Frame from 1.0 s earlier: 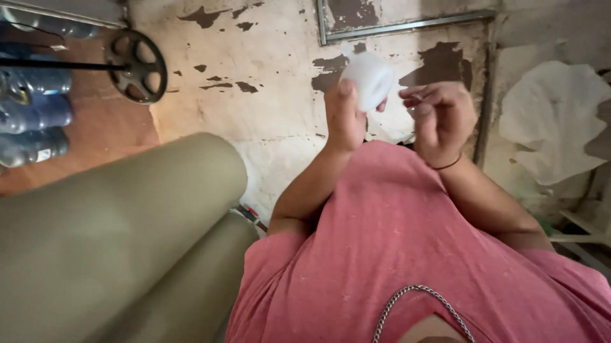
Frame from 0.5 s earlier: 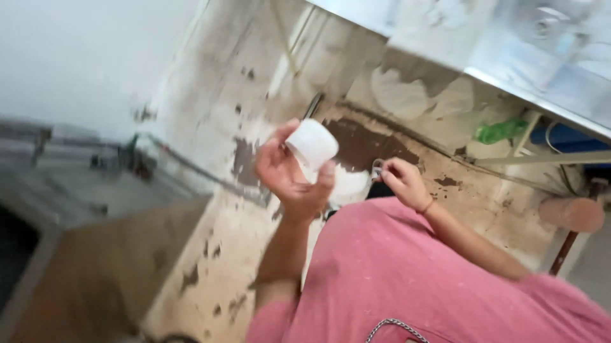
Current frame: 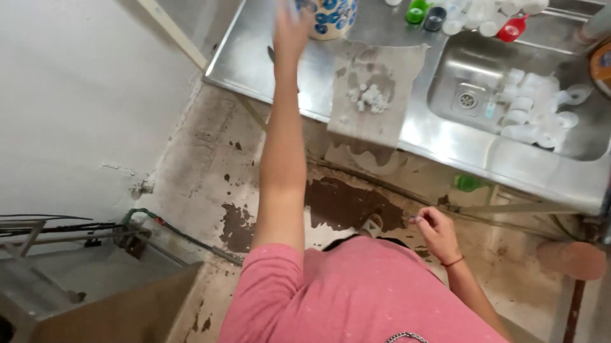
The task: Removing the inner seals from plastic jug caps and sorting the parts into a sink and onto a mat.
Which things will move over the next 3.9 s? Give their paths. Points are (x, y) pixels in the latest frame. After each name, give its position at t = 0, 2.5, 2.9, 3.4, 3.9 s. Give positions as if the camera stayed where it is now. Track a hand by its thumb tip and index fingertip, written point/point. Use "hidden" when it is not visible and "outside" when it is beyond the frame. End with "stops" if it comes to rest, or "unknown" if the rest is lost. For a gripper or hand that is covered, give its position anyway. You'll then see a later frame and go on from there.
small white plastic seal: hidden hidden hidden (432, 132) (515, 173)
right hand: (418, 219)/(417, 221) (549, 135)/(549, 135) (371, 104)/(372, 100) (431, 130)/(433, 129) (515, 174)/(520, 173)

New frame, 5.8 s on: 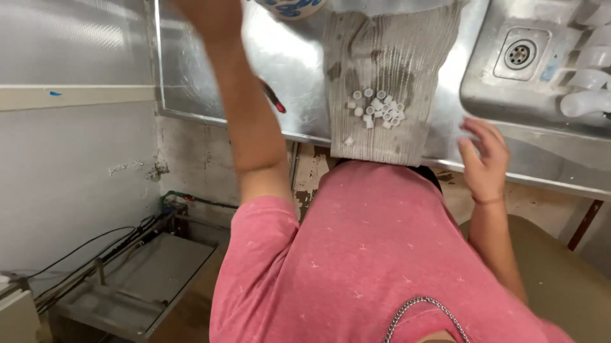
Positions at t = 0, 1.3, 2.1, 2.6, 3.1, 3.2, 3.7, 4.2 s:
translucent white jug cap: hidden (360, 120) (357, 101) (363, 108) hidden hidden hidden hidden
left hand: outside (382, 128)/(353, 110) (355, 90)/(366, 100) (365, 99)/(377, 110) outside (281, 20)/(243, 9) (499, 158)/(495, 146) (488, 141)/(487, 128)
right hand: (462, 138)/(465, 124) (398, 90)/(395, 90) (357, 113)/(364, 80) (365, 112)/(362, 97) (463, 127)/(458, 121) (492, 132)/(485, 129) outside (596, 121)/outside

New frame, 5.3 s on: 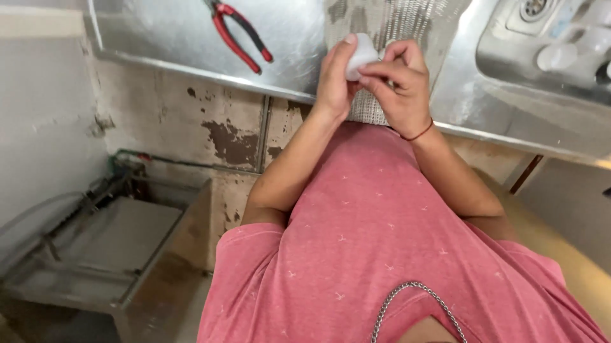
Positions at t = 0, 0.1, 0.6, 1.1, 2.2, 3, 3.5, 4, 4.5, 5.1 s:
translucent white jug cap: (361, 56) (373, 59) (387, 63) hidden hidden hidden hidden hidden hidden hidden
translucent white jug cap: hidden hidden hidden hidden (489, 96) (364, 65) (385, 62) (377, 51) hidden hidden
left hand: (354, 39)/(370, 46) (365, 41)/(379, 48) (390, 57)/(397, 62) unknown
right hand: (364, 76)/(366, 70) (370, 74)/(383, 58) (396, 73)/(390, 51) (500, 93)/(499, 85) (503, 77)/(514, 98) (385, 75)/(387, 68) (384, 77)/(388, 35) (379, 64)/(381, 41) (485, 87)/(479, 78) outside/(607, 64)

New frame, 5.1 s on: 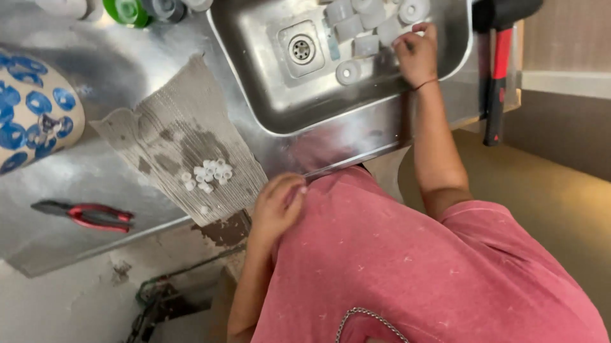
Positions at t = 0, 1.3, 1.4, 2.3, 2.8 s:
translucent white jug cap: hidden (163, 198) (160, 191) (181, 187) (176, 184)
left hand: (301, 189)/(303, 183) (140, 195)/(151, 186) (135, 188)/(150, 179) (175, 170)/(181, 163) (178, 172)/(172, 163)
right hand: (394, 42)/(393, 43) (161, 202)/(159, 198) (154, 216)/(154, 213) (170, 208)/(157, 178) (168, 198)/(161, 184)

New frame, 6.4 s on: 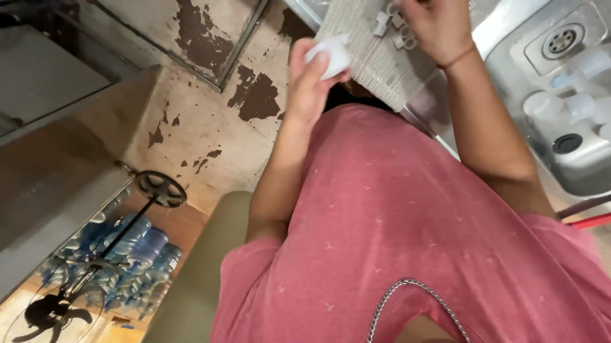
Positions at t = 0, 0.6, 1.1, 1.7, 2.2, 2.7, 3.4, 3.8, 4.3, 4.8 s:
translucent white jug cap: (329, 57) (375, 21) outside hidden hidden hidden hidden hidden hidden hidden
translucent white jug cap: hidden hidden hidden hidden hidden hidden (478, 94) (445, 68) (408, 19) (402, 25)
small white plastic seal: hidden hidden hidden hidden hidden (550, 166) (496, 119) hidden hidden hidden
left hand: (326, 56)/(323, 48) (384, 10)/(384, 27) outside outside (452, 41)/(445, 34) (552, 75)/(577, 60) (480, 81)/(492, 75) (455, 38)/(444, 42) outside/(416, 13) outside/(420, 9)
right hand: outside/(416, 12) (368, 49)/outside (379, 4)/outside (423, 98)/(422, 92) outside (549, 165)/(558, 158) (495, 121)/(503, 112) (436, 87)/(469, 33) (402, 39)/outside (394, 37)/outside

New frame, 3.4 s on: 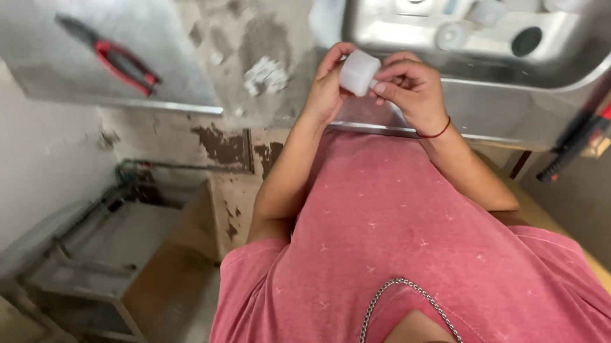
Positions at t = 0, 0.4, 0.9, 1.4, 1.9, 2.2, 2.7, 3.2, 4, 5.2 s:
translucent white jug cap: (359, 73) (284, 88) (233, 81) (233, 86) (218, 88) hidden hidden hidden hidden hidden
translucent white jug cap: hidden hidden hidden hidden hidden hidden hidden hidden (185, 97) (118, 60)
left hand: (352, 64)/(355, 54) (275, 67)/(280, 70) (224, 59)/(250, 68) (216, 65)/(251, 63) (216, 85)/(206, 73) outside (202, 25)/(183, 2) (387, 109)/(385, 91) (162, 89)/(199, 86) (149, 71)/(102, 42)
right hand: (375, 87)/(377, 76) (280, 106)/(274, 60) (223, 100)/(219, 53) (224, 100)/(223, 61) (228, 104)/(228, 69) (290, 97)/(289, 84) (447, 75)/(446, 68) (447, 44)/(447, 47) (231, 57)/(232, 54) (218, 94)/(213, 46)

